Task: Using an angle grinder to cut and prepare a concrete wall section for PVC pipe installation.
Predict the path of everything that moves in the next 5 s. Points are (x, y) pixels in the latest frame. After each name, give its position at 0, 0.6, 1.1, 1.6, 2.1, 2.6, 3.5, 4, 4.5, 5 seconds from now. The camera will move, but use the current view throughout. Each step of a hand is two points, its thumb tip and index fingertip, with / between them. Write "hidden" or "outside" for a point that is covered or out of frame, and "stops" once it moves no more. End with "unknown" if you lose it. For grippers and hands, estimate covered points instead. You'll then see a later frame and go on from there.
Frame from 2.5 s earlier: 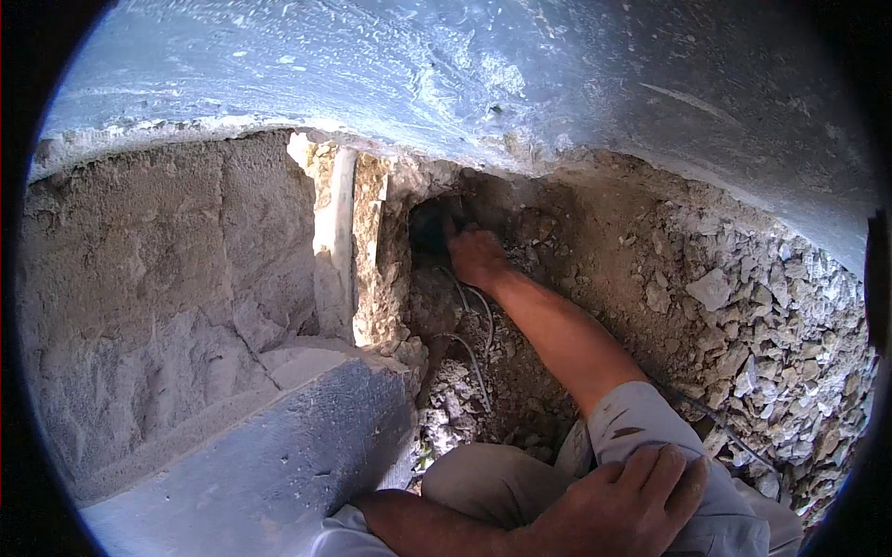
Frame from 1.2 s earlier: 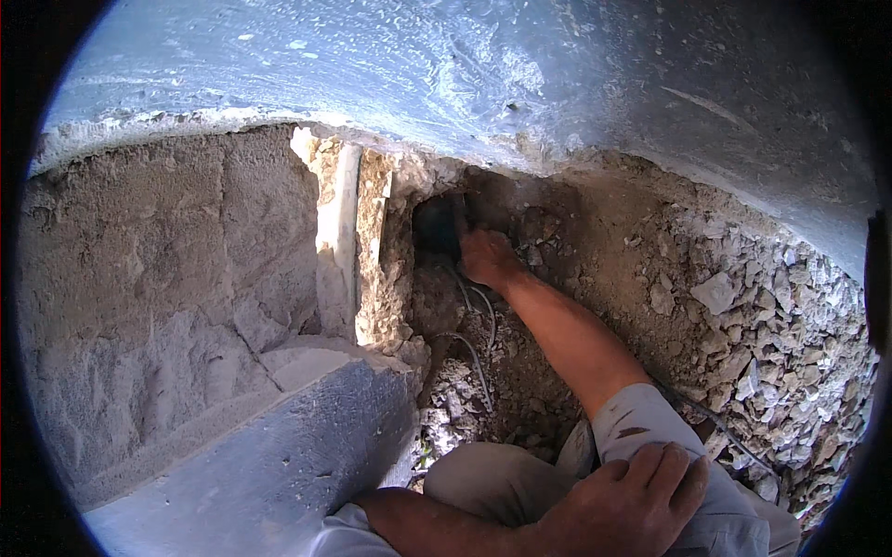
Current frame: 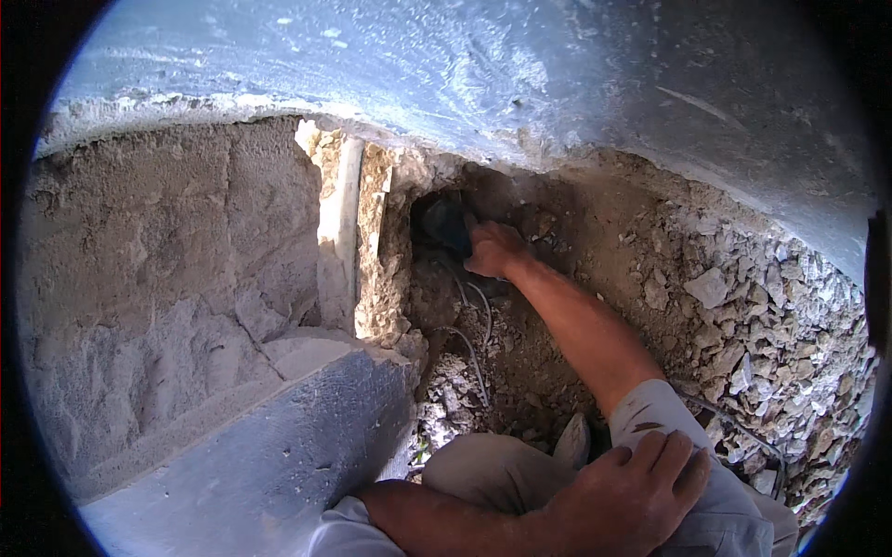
teal corded angle grinder: (463, 234) (474, 236) (518, 249) (492, 244) (461, 228) (455, 227) (463, 237) (459, 237) stops
left hand: (678, 493)/(693, 459) (667, 506)/(674, 476) (631, 508)/(635, 490) (626, 513)/(629, 495) (617, 464)/(613, 450) (620, 465)/(619, 451) (630, 469)/(634, 450) (617, 472)/(642, 428) (616, 467)/(646, 421) (620, 465)/(642, 424)
right hand: (470, 264)/(475, 247) (487, 259)/(479, 213) (534, 286)/(543, 230) (512, 285)/(516, 228) (489, 247)/(478, 207) (479, 247)/(465, 208) (447, 248)/(462, 240) (446, 242)/(452, 232) (438, 233)/(437, 227) (435, 241)/(437, 237)

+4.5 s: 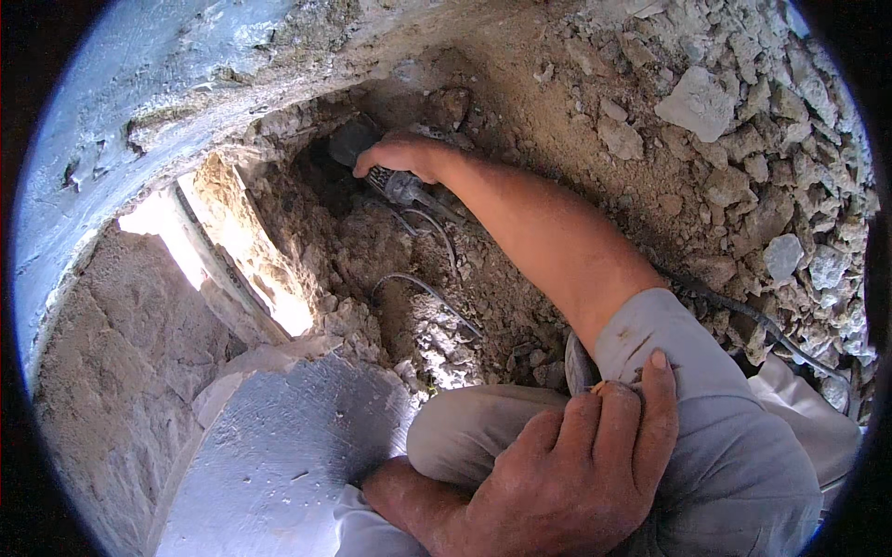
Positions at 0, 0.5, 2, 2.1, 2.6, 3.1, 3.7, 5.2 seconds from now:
left hand: (620, 419)/(651, 353) (623, 418)/(645, 357) (613, 419)/(653, 345) (623, 422)/(655, 353) (616, 434)/(652, 356) (622, 440)/(662, 354) (629, 422)/(666, 352) (611, 421)/(652, 342)
right hand: (354, 176)/(362, 166) (358, 184)/(368, 175) (361, 188)/(377, 178) (361, 189)/(377, 178) (371, 198)/(388, 183) (365, 197)/(383, 182) (372, 194)/(393, 183) (359, 177)/(366, 172)

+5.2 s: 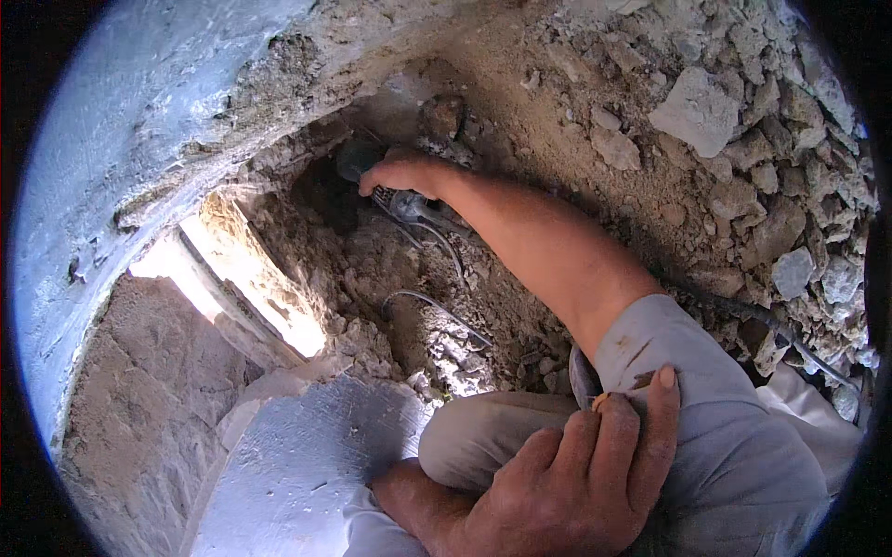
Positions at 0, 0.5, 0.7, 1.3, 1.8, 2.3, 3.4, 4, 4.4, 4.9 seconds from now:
teal corded angle grinder: (379, 178) (375, 180) (377, 170) (390, 169) (377, 179) (378, 177) (375, 178) (392, 179) (420, 203) (472, 309)
left hand: (606, 439)/(646, 366) (611, 454)/(650, 373) (613, 436)/(645, 371) (620, 455)/(655, 385) (606, 444)/(643, 371) (608, 445)/(648, 369) (602, 434)/(646, 369) (638, 465)/(679, 405) (577, 470)/(575, 451) (558, 445)/(498, 435)
right hand: (360, 193)/(368, 186) (360, 191)/(366, 182) (355, 183)/(357, 178) (370, 183)/(379, 173) (358, 197)/(371, 186) (357, 194)/(374, 183) (355, 194)/(371, 182) (376, 199)/(393, 180) (414, 228)/(432, 210) (441, 362)/(459, 294)

